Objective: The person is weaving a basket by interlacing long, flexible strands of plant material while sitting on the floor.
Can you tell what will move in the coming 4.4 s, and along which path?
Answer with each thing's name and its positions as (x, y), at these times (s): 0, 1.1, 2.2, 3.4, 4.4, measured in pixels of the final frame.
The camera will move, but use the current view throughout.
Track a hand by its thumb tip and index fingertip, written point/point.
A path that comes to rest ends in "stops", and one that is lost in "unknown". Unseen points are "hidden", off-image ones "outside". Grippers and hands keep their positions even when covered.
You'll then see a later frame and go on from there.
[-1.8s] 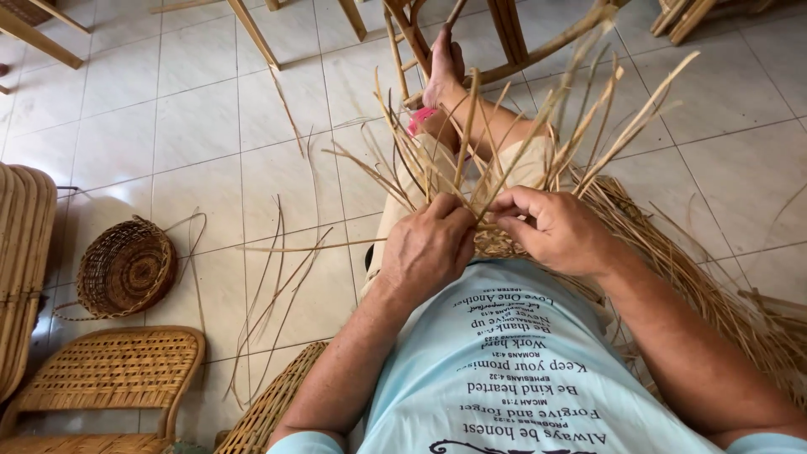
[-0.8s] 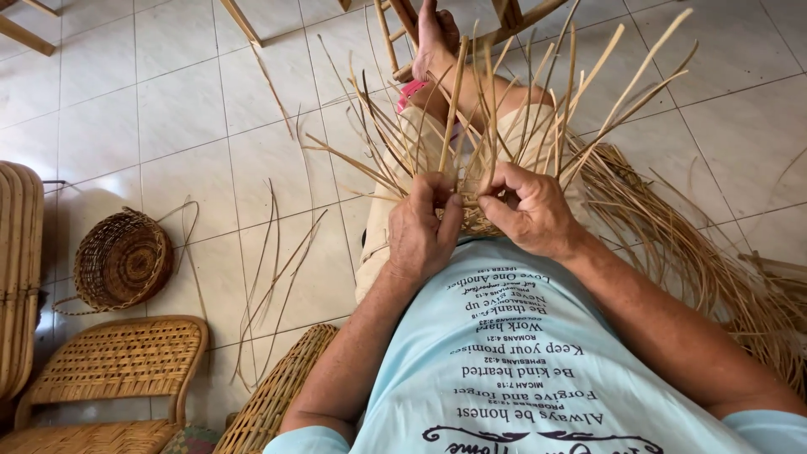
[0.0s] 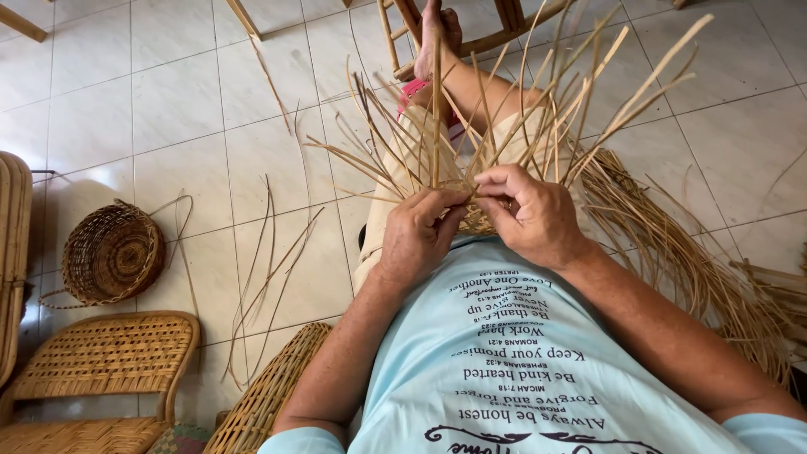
partly woven basket with long loose strands: (474, 204) (474, 208) (462, 217) (481, 218) (485, 215)
left hand: (468, 207)/(469, 193) (463, 219)/(454, 185) (437, 221)/(448, 206) (482, 190)/(468, 190) (461, 220)/(466, 217)
right hand: (478, 198)/(477, 182) (496, 207)/(475, 196) (479, 221)/(472, 217) (485, 217)/(483, 217) (489, 208)/(485, 211)

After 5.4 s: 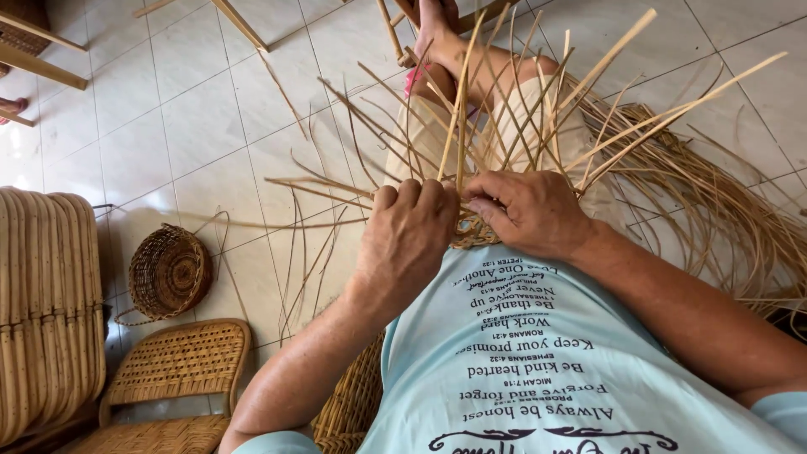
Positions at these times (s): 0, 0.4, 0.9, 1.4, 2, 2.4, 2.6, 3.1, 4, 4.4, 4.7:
partly woven basket with long loose strands: (477, 212) (474, 204) (479, 201) (477, 203) (481, 202) (481, 201) (473, 194) (452, 182) (469, 196) (470, 197) (475, 194)
left hand: (441, 224)/(445, 200) (453, 212)/(456, 185) (460, 216)/(466, 183) (454, 191)/(459, 193) (463, 189)/(463, 195) (473, 198)/(467, 194) (476, 208)/(469, 180) (474, 210)/(427, 154) (466, 222)/(454, 173) (455, 192)/(455, 182) (471, 212)/(453, 174)
right hand: (474, 198)/(466, 193) (477, 202)/(476, 196) (473, 178)/(481, 185) (475, 185)/(475, 196) (485, 178)/(481, 182) (483, 192)/(478, 197) (480, 202)/(483, 201) (463, 180)/(462, 178) (479, 184)/(475, 185) (479, 178)/(482, 184) (483, 170)/(482, 175)

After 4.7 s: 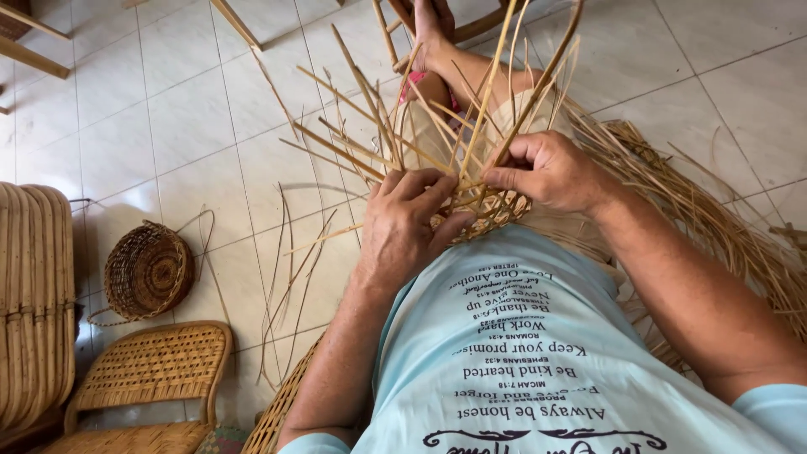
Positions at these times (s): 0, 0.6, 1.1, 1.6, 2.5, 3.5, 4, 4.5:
partly woven basket with long loose strands: (477, 199) (469, 201) (463, 207) (470, 208) (478, 211) (468, 205) (472, 215) (476, 204)
left hand: (473, 217)/(456, 179) (468, 219)/(449, 179) (477, 228)/(459, 184) (478, 234)/(470, 198) (453, 191)/(458, 169) (464, 164)/(463, 150) (462, 207)/(468, 172) (436, 222)/(446, 183)
right hand: (484, 176)/(482, 181) (492, 183)/(484, 160) (484, 202)/(464, 182) (479, 191)/(474, 187) (472, 186)/(462, 180) (481, 181)/(474, 173) (469, 189)/(465, 180) (472, 185)/(463, 176)

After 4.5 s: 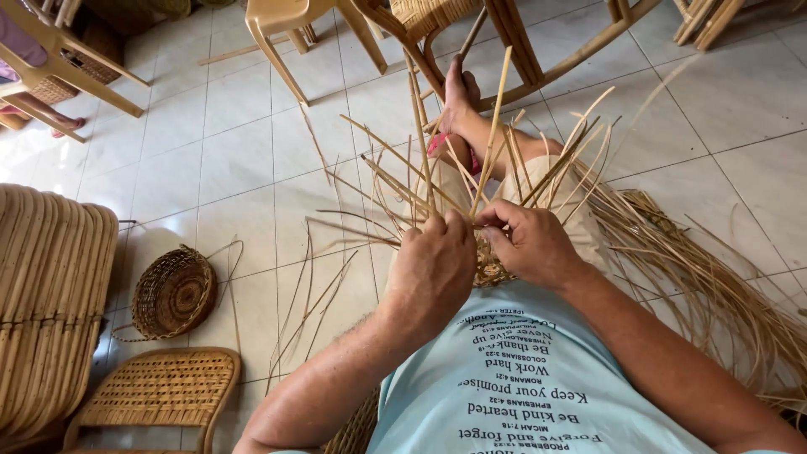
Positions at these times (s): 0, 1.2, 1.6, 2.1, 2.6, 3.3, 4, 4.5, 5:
partly woven basket with long loose strands: (487, 250) (493, 244) (502, 242) (497, 237) (495, 244) (491, 242) (482, 242) (485, 243) (487, 251)
left hand: (450, 262)/(461, 228) (484, 268)/(464, 226) (488, 273)/(479, 226) (488, 266)/(479, 228) (487, 264)/(480, 230) (491, 270)/(478, 227) (500, 273)/(484, 222) (495, 275)/(474, 209) (491, 277)/(479, 219)
right hand: (485, 233)/(477, 224) (499, 225)/(485, 199) (501, 219)/(495, 221) (503, 208)/(496, 212) (509, 221)/(498, 212) (522, 231)/(508, 201) (487, 232)/(479, 217) (495, 229)/(487, 222) (497, 232)/(491, 226)

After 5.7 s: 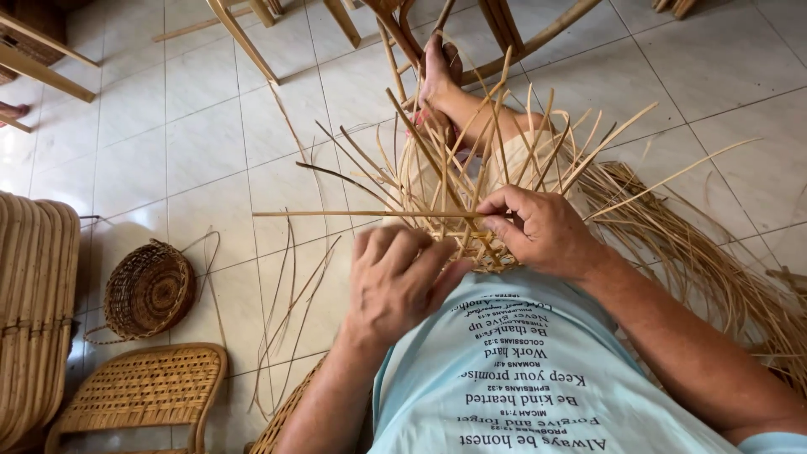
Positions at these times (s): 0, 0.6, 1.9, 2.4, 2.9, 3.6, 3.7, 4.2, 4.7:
partly woven basket with long loose strands: (477, 232) (476, 233) (482, 237) (489, 231) (494, 235) (499, 239) stops
left hand: (468, 264)/(455, 236) (498, 194)/(487, 170) (484, 253)/(470, 205) (484, 261)/(477, 210) (489, 259)/(484, 206) (496, 268)/(495, 205) (496, 268)/(497, 207) (493, 268)/(494, 212) (495, 270)/(498, 214)
right hand: (484, 221)/(482, 212) (486, 221)/(482, 213) (490, 219)/(487, 209) (500, 222)/(509, 205) (497, 239)/(496, 216) (509, 219)/(501, 214) (507, 219)/(498, 209) (525, 218)/(525, 215) (526, 218)/(515, 200)

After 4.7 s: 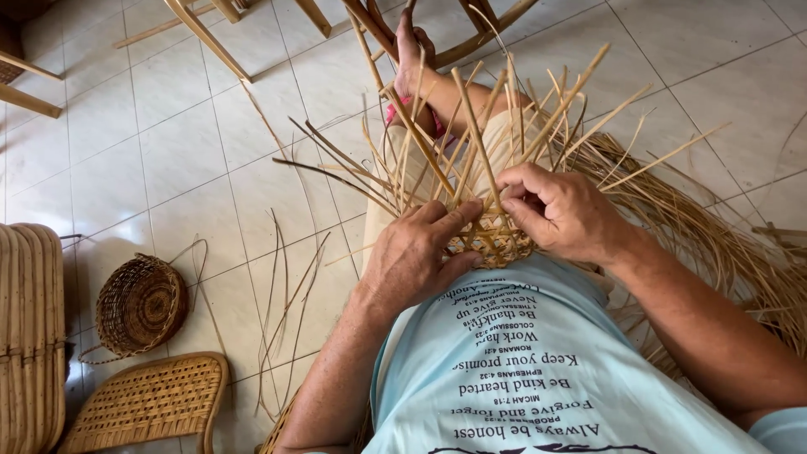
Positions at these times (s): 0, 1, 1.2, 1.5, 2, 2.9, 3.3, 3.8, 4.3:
partly woven basket with long loose strands: (484, 227) (473, 225) (474, 227) (466, 195) (459, 182) (454, 219) (466, 222) (461, 222) (455, 227)
left hand: (480, 259)/(479, 201) (473, 259)/(458, 203) (478, 259)/(464, 205) (466, 248)/(442, 194) (455, 260)/(459, 246) (461, 260)/(458, 215) (472, 241)/(466, 174) (441, 223)/(436, 202) (436, 242)/(421, 218)
right hand: (508, 202)/(495, 185) (487, 242)/(469, 203) (492, 243)/(478, 207) (553, 226)/(561, 186) (535, 183)/(512, 159) (531, 214)/(510, 204) (489, 214)/(469, 188) (482, 214)/(461, 193) (483, 220)/(469, 201)

